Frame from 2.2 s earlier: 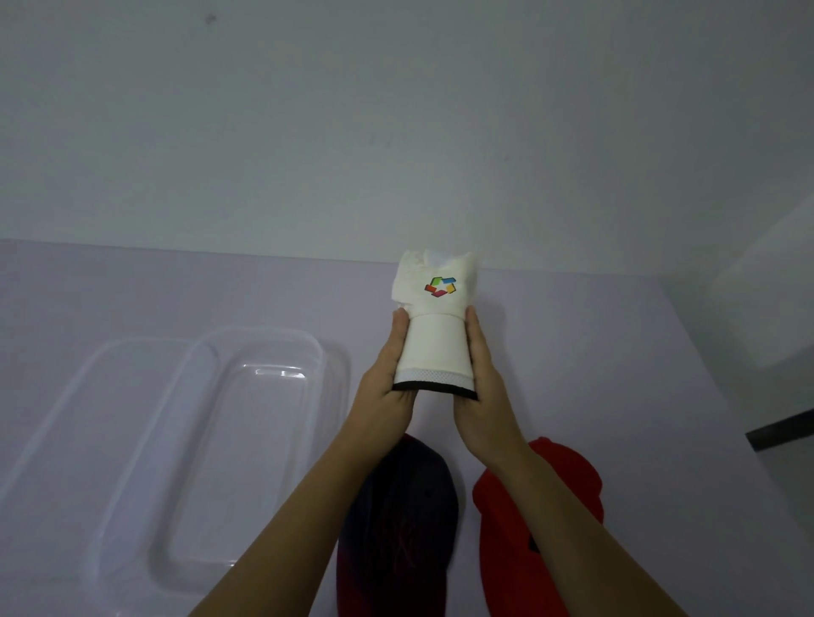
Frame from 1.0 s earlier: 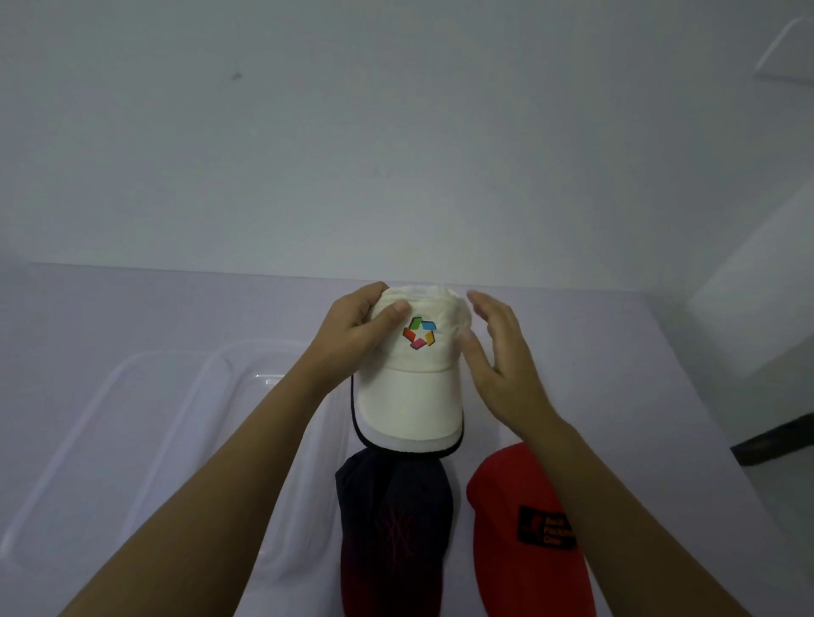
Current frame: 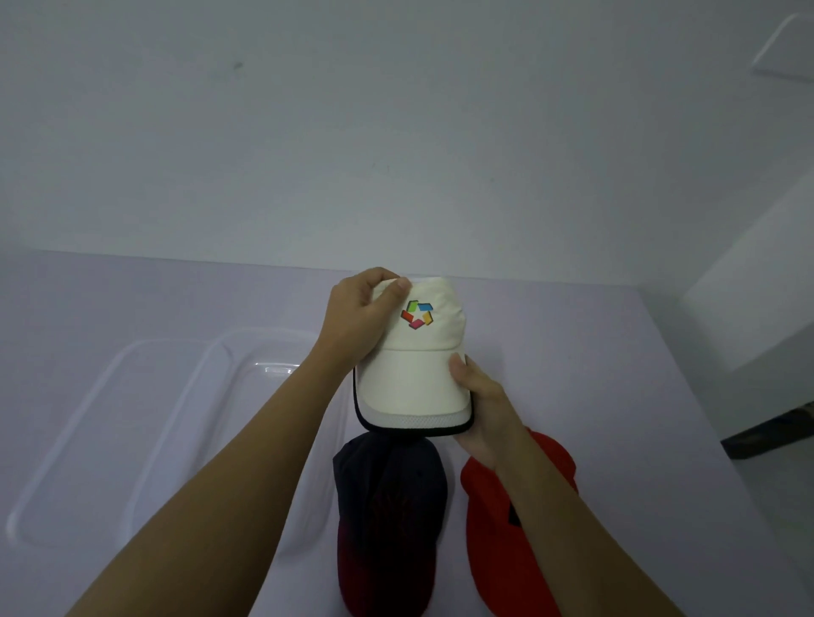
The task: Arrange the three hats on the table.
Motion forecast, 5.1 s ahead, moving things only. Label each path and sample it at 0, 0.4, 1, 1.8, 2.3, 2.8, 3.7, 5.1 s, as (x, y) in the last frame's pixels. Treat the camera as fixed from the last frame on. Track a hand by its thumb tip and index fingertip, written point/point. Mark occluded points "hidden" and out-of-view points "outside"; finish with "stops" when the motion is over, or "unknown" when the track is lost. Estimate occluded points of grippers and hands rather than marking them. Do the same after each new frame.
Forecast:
white cap with colorful logo: (412, 352) (441, 338) (442, 364) (441, 380) (436, 382) (435, 380) (439, 373) (438, 366)
left hand: (403, 280)/(409, 293) (403, 314)/(408, 343) (419, 378)/(429, 373) (424, 337)/(426, 328) (420, 332)/(419, 343) (425, 323)/(423, 330) (428, 389)/(425, 379) (369, 472)/(346, 456)
right hand: (444, 353)/(419, 340) (462, 341)/(450, 321) (446, 371)/(450, 369) (473, 340)/(472, 328) (460, 333)/(465, 351) (464, 328)/(465, 331) (440, 391)/(448, 371) (395, 519)/(424, 477)

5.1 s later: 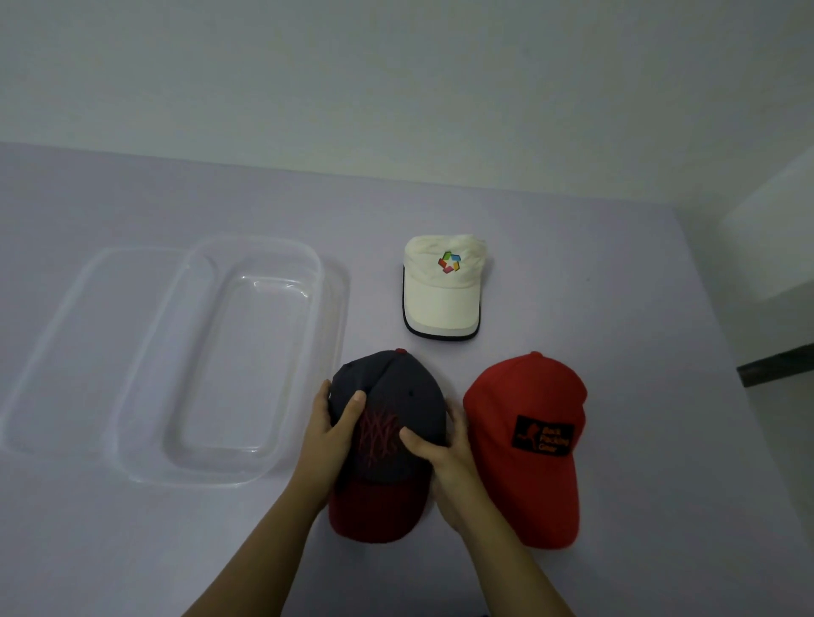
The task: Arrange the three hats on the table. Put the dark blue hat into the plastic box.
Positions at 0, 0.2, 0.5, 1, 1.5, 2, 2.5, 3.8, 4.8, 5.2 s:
dark blue cap with maroon brim: (384, 441) (387, 448) (384, 444) (400, 411) (233, 339) (217, 367) (227, 374) (230, 387) stops
red cap with black patch: (530, 445) (530, 445) (530, 445) (530, 445) (530, 445) (530, 445) (530, 445) (530, 445) (507, 434) (295, 326)
left hand: (365, 392)/(341, 376) (369, 396)/(352, 382) (360, 393)/(349, 383) (329, 335)/(376, 347) (145, 273)/(207, 281) (183, 323)/(195, 326) (204, 344)/(190, 322) (469, 399)/(444, 376) (488, 408)/(495, 368) (224, 281)/(291, 244)
right hand: (393, 439)/(424, 399) (393, 444)/(408, 411) (387, 450)/(411, 403) (421, 411)/(418, 365) (238, 337)/(288, 311) (182, 372)/(275, 330) (232, 387)/(259, 340) (566, 449)/(604, 432) (519, 430)/(538, 366) (300, 314)/(370, 237)

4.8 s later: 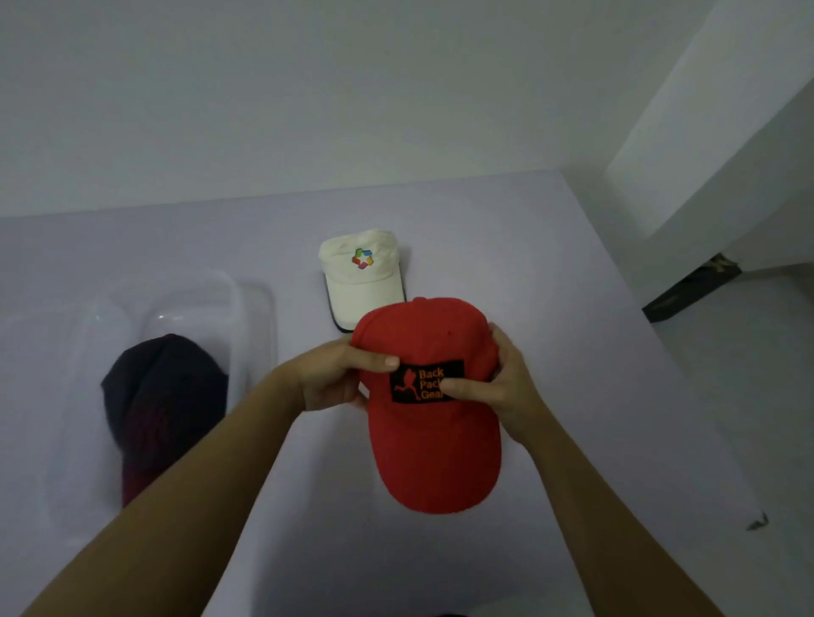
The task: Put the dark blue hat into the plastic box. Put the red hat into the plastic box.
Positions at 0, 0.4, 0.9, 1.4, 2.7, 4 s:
dark blue cap with maroon brim: (160, 421) (160, 421) (160, 421) (152, 428) (140, 426) (147, 398)
red cap with black patch: (430, 398) (202, 342) outside (40, 237) (154, 329) (162, 331)
left hand: (397, 377)/(410, 343) (99, 312)/(178, 268) outside (6, 227)/(24, 197) (110, 325)/(117, 332) (332, 245)/(326, 233)
right hand: (433, 390)/(446, 332) (192, 329)/(255, 247) (141, 394)/(194, 347) (110, 421)/(162, 348) (106, 405)/(201, 306) (403, 291)/(427, 306)

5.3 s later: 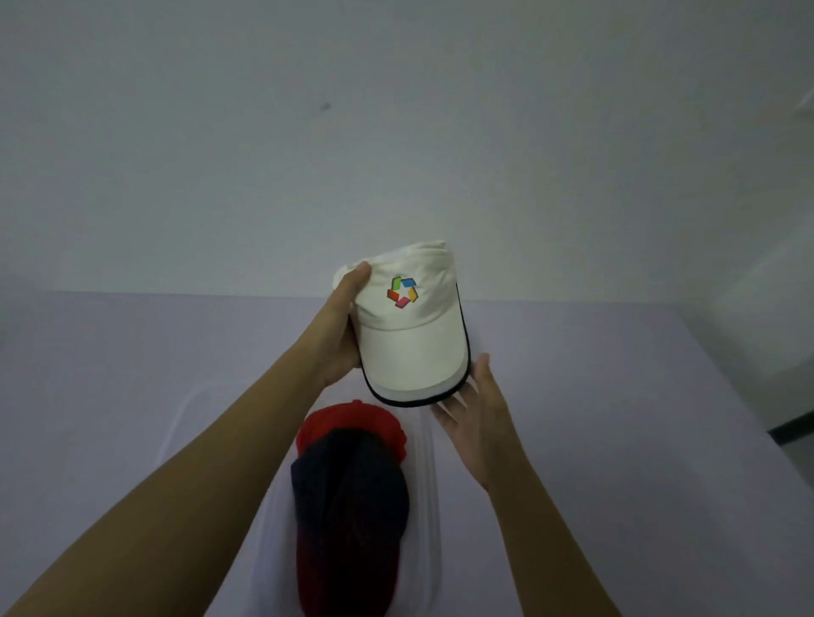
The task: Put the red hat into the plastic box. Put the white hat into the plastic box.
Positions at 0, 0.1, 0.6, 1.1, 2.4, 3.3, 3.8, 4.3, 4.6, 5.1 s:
white cap with colorful logo: (408, 326) (382, 313) (319, 310) (335, 323) (357, 398) (355, 405) (354, 398) stops
red cap with black patch: (352, 421) (352, 421) (352, 421) (335, 430) (346, 432) (346, 432) (348, 430) (348, 422) stops
clear plastic lid: (210, 471) (210, 471) (210, 471) (210, 471) (210, 471) (210, 471) (210, 471) (210, 471) (210, 471) (193, 485)
left hand: (366, 266)/(397, 281) (329, 254)/(363, 266) (265, 248)/(304, 259) (304, 284)/(303, 274) (344, 367)/(331, 378) (336, 385)/(334, 376) (333, 411)/(329, 399) (331, 452)/(320, 419) (194, 492)/(126, 490) (140, 484)/(96, 487)
right hand: (473, 357)/(450, 353) (460, 365)/(432, 369) (324, 467)/(381, 394) (325, 490)/(360, 404) (378, 387)/(394, 383) (380, 387)/(380, 378) (367, 420)/(378, 411) (348, 477)/(375, 425) (345, 476)/(362, 426) (343, 480)/(359, 429)

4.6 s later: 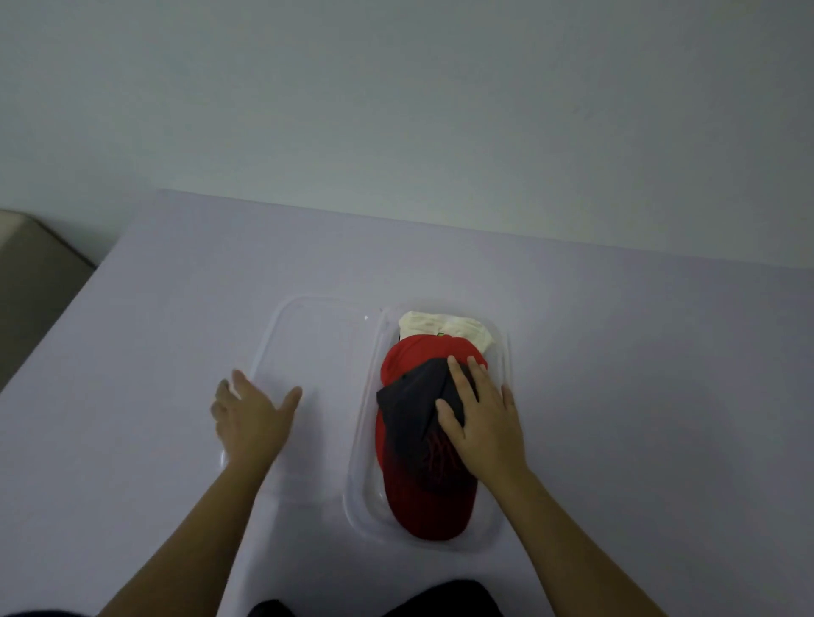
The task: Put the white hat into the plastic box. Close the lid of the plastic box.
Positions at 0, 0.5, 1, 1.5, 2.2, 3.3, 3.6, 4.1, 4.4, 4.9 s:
clear plastic lid: (309, 394) (289, 390) (405, 360) (439, 441) (438, 432) (435, 422) stops
left hand: (296, 389)/(239, 378) (256, 375)/(220, 371) (326, 342)/(304, 286) (396, 410)/(361, 375) (395, 397)/(377, 359) (401, 369)/(392, 319) (404, 375)/(395, 318) (406, 375)/(394, 313) (405, 361)/(376, 317) (373, 454)/(369, 462)
right hand: (442, 400)/(457, 355) (441, 403)/(453, 358) (513, 348)/(521, 322) (501, 434)/(517, 411) (483, 413)/(513, 393) (483, 386)/(509, 340) (477, 356)/(504, 325) (477, 361)/(503, 328) (497, 368)/(528, 342) (487, 484)/(493, 468)

